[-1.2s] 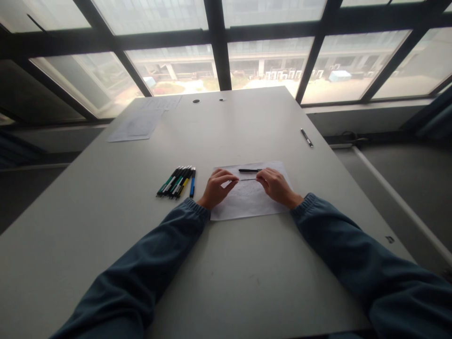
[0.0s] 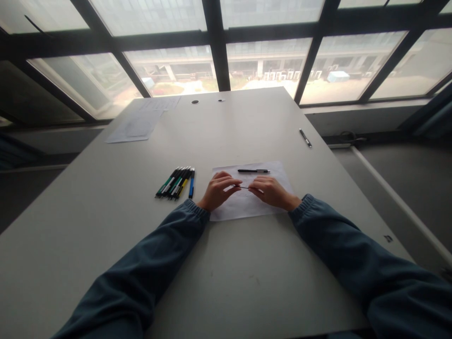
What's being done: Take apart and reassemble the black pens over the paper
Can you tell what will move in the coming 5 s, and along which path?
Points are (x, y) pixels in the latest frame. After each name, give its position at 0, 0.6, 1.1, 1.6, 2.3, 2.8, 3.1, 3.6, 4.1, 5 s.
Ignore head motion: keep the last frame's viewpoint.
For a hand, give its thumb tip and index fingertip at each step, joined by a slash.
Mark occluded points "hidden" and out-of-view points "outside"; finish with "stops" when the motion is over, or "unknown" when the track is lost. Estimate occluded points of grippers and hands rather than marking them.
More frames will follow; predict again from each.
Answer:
thin pen ink refill: (245, 187) (249, 178) (250, 176) (249, 176) (249, 175) (248, 177) (248, 178) (247, 178) (246, 180) (244, 176)
left hand: (242, 189)/(242, 183) (222, 171)/(224, 167) (229, 179)/(227, 179) (228, 174)/(227, 174) (236, 176)/(235, 177) (238, 180)/(237, 173) (236, 177)/(238, 174) (239, 180)/(241, 178) (242, 183)/(242, 180) (238, 178)/(237, 179)
right hand: (250, 189)/(250, 193) (254, 181)/(253, 185) (256, 178)/(255, 182) (256, 178)/(255, 182) (255, 178)/(254, 182) (254, 180)/(253, 183) (255, 179)/(253, 183) (255, 179)/(252, 181) (253, 180)/(251, 183) (259, 176)/(251, 169)

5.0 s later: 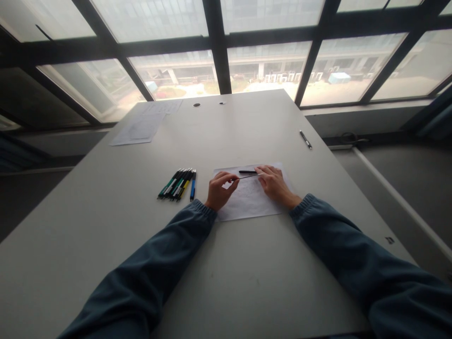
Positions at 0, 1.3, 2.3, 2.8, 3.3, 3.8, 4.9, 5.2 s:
black pen barrel: (253, 172) (265, 168) (267, 169) (263, 176) (261, 180) stops
left hand: (239, 180)/(239, 181) (234, 175)/(233, 176) (235, 176)/(235, 177) (241, 180)/(241, 181) (243, 182)/(243, 183) (245, 184)/(245, 182) (221, 166)/(223, 164) (213, 170)/(215, 168)
right hand: (260, 178)/(253, 171) (264, 169)/(258, 167) (263, 171)/(258, 168) (257, 179)/(248, 175) (255, 182)/(246, 176) (253, 183)/(244, 177) (255, 183)/(251, 184) (254, 183)/(251, 183)

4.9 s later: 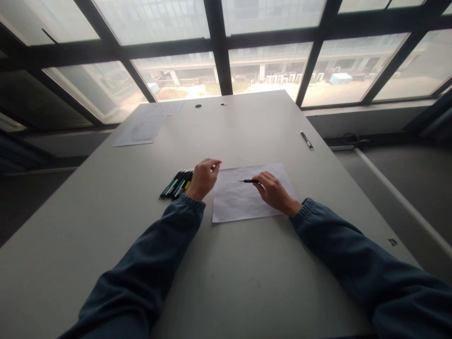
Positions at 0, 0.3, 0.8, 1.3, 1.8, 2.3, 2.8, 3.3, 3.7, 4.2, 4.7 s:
small pen tip cone: hidden (213, 169) (218, 166) (241, 178) (242, 179) (242, 181) (240, 179) (240, 180) (239, 180) (240, 179) (235, 179)
left hand: (221, 166)/(224, 165) (214, 170)/(215, 168) (221, 167)/(222, 166) (243, 180)/(243, 178) (243, 180)/(243, 178) (245, 183)/(245, 180) (243, 182)/(243, 179) (242, 182)/(243, 178) (242, 181)/(239, 179) (241, 182)/(241, 178) (233, 175)/(233, 185)

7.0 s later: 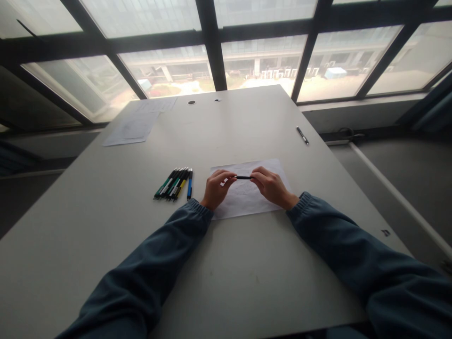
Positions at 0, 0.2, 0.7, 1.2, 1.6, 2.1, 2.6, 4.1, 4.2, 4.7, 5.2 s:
black pen barrel: (250, 178) (251, 177) (249, 178) (249, 179) (250, 178) (251, 175) (260, 166) (274, 167) (273, 173) (271, 170) (270, 175)
small pen tip cone: (235, 177) (236, 177) (234, 178) (233, 179) (235, 179) (233, 175) (244, 177) (256, 166) (255, 167) (252, 173) (250, 179)
left hand: (237, 178)/(237, 177) (238, 179)/(238, 174) (235, 176)/(232, 180) (234, 176)/(228, 186) (238, 179)/(234, 181) (235, 177)/(232, 176) (239, 183)/(240, 186) (244, 194)/(247, 180) (245, 194)/(248, 180) (245, 193)/(247, 180) (244, 188)/(244, 176)
right hand: (252, 180)/(249, 180) (252, 180)/(249, 179) (251, 180)/(249, 181) (251, 181)/(249, 181) (251, 179)/(250, 180) (251, 179)/(255, 177) (270, 157)/(268, 161) (262, 162)/(262, 168) (256, 167)/(258, 172) (256, 172)/(261, 175) (251, 177)/(256, 179)

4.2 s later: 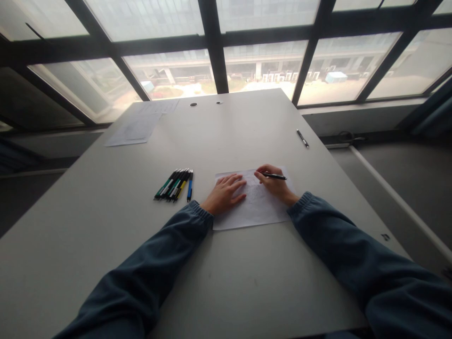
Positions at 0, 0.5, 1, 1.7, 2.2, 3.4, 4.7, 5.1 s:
black pen barrel: (273, 176) (271, 173) (270, 178) (249, 175) (243, 171) (279, 139) (299, 140) (300, 141)
small pen tip cone: (255, 169) (252, 175) (250, 181) hidden hidden (264, 129) hidden hidden
left hand: (245, 196)/(248, 182) (245, 195)/(248, 183) (244, 190)/(244, 178) (235, 180)/(234, 180) (228, 174)/(226, 179) (225, 175)/(226, 165) (230, 183)/(233, 183) (230, 183)/(233, 183)
right hand: (256, 170)/(258, 174) (257, 174)/(262, 177) (251, 179)/(257, 181) (268, 163)/(256, 171) (262, 167)/(258, 167) (293, 149)/(291, 151) (309, 149)/(309, 150) (308, 149)/(308, 151)

